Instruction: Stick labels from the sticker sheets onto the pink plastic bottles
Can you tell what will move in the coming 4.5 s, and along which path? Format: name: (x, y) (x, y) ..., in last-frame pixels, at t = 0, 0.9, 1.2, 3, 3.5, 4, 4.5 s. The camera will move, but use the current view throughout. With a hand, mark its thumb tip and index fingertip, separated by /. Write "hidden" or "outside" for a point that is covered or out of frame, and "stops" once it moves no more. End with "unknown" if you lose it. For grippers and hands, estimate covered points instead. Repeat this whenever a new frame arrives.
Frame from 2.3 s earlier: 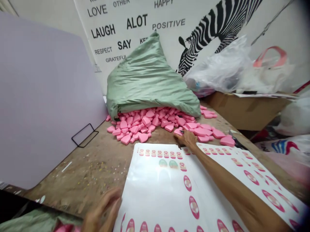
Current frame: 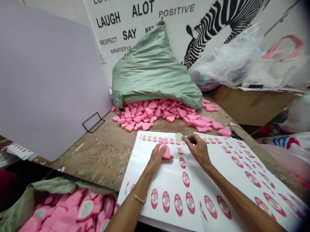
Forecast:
pink plastic bottle: hidden hidden hidden (183, 129) (153, 148) (128, 159) (152, 151)
black tweezers: (190, 139) (177, 151) (179, 149) (187, 129) (171, 142) (159, 155) (164, 147)
round green label: (179, 137) (167, 153) (166, 153) hidden hidden hidden hidden
left hand: (166, 146)/(167, 146) (161, 143)/(172, 147) (172, 155)/(171, 148) (173, 148)/(173, 152) (151, 138)/(154, 141) (128, 151)/(132, 152) (152, 144)/(154, 147)
right hand: (183, 139)/(185, 141) (173, 152)/(172, 148) (175, 150)/(177, 145) (181, 130)/(187, 130) (170, 141)/(169, 145) (158, 156)/(156, 151) (162, 146)/(163, 148)

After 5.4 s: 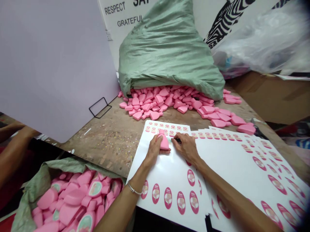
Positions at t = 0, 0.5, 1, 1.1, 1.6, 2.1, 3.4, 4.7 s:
pink plastic bottle: (163, 141) (161, 138) (159, 140) (161, 140) (170, 148) (170, 148) hidden hidden
black tweezers: (176, 139) (174, 136) (180, 140) (186, 139) (188, 150) (187, 149) (180, 108) (183, 106)
round green label: hidden hidden (168, 137) (172, 134) (170, 145) (170, 145) hidden hidden
left hand: (162, 136)/(164, 137) (162, 135)/(164, 138) (158, 134)/(160, 136) (158, 134)/(161, 135) (160, 137)/(176, 141) (160, 137)/(176, 141) unknown
right hand: (173, 139)/(174, 140) (172, 140)/(174, 140) (174, 138)/(178, 139) (178, 135)/(181, 136) (179, 149)/(176, 145) (179, 149)/(176, 144) (179, 107)/(187, 107) (183, 106)/(183, 104)

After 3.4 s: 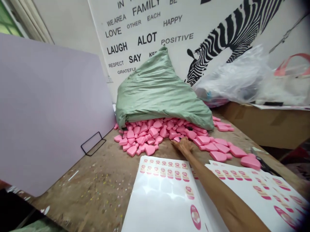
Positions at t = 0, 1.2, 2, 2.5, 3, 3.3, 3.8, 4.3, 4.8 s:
pink plastic bottle: hidden (160, 201) (132, 200) (127, 206) (119, 223) outside (159, 231) outside outside
black tweezers: (176, 141) (179, 139) (215, 229) (210, 221) outside outside outside (196, 228) (197, 229)
white sticker sheet: (164, 198) (164, 198) (164, 198) (167, 216) outside outside stops
right hand: (175, 140)/(183, 139) (179, 139)/(178, 136) (202, 231)/(213, 231) (197, 219)/outside outside outside/(280, 221) outside/(238, 227) (199, 229)/(197, 229) (198, 230)/(198, 231)

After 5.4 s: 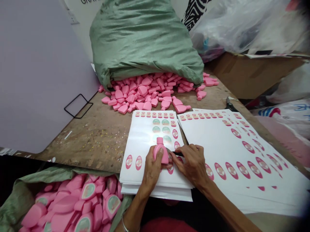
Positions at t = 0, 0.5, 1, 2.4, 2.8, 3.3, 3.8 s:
pink plastic bottle: hidden hidden hidden (177, 112) (151, 160) (147, 154) (143, 152)
black tweezers: (177, 153) (182, 155) (178, 157) (188, 108) (186, 148) (165, 147) (175, 147)
round green label: (169, 151) (165, 153) (161, 155) hidden hidden hidden hidden
round green label: (156, 150) (156, 150) (156, 150) (156, 150) (156, 150) (156, 150) (160, 145)
left hand: (162, 148)/(163, 148) (153, 146)/(165, 146) (148, 147)/(164, 147) (126, 157)/(121, 147) (156, 157)/(158, 155) (149, 150)/(150, 147) (143, 148)/(147, 145)
right hand: (173, 152)/(176, 153) (173, 154)/(170, 150) (169, 156)/(167, 152) (185, 114)/(180, 111) (179, 150)/(175, 146) (163, 147)/(165, 149) (165, 146)/(169, 147)

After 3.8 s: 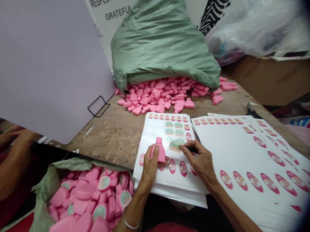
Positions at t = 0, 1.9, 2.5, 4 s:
pink plastic bottle: hidden (173, 108) (174, 144) (174, 142)
black tweezers: (190, 149) (184, 109) (192, 139) (189, 144)
left hand: (158, 147)/(161, 146) (127, 151)/(123, 138) (181, 143)/(178, 141) (177, 137)/(176, 139)
right hand: (180, 147)/(184, 148) (182, 114)/(183, 112) (191, 138)/(191, 139) (186, 144)/(190, 145)

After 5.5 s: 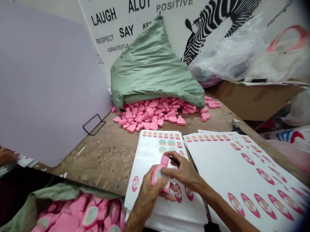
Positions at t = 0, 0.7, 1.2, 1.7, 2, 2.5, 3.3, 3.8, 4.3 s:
pink plastic bottle: hidden (153, 124) (153, 170) (156, 164) (156, 164) (156, 164) (157, 164) (159, 165) (158, 167)
black tweezers: (173, 160) (156, 123) (173, 157) (170, 160) (170, 157) (170, 160) (171, 159) (176, 165) (174, 167)
round green label: (162, 159) (162, 159) (162, 159) (162, 159) (162, 159) (162, 159) (162, 159) (160, 166) (158, 169)
right hand: (163, 168)/(163, 155) (150, 127)/(156, 127) (170, 160)/(170, 160) (168, 158)/(170, 160) (169, 157)/(171, 159) (170, 159)/(171, 161) (166, 159)/(170, 159) (167, 164)/(165, 161) (166, 167)/(164, 164)

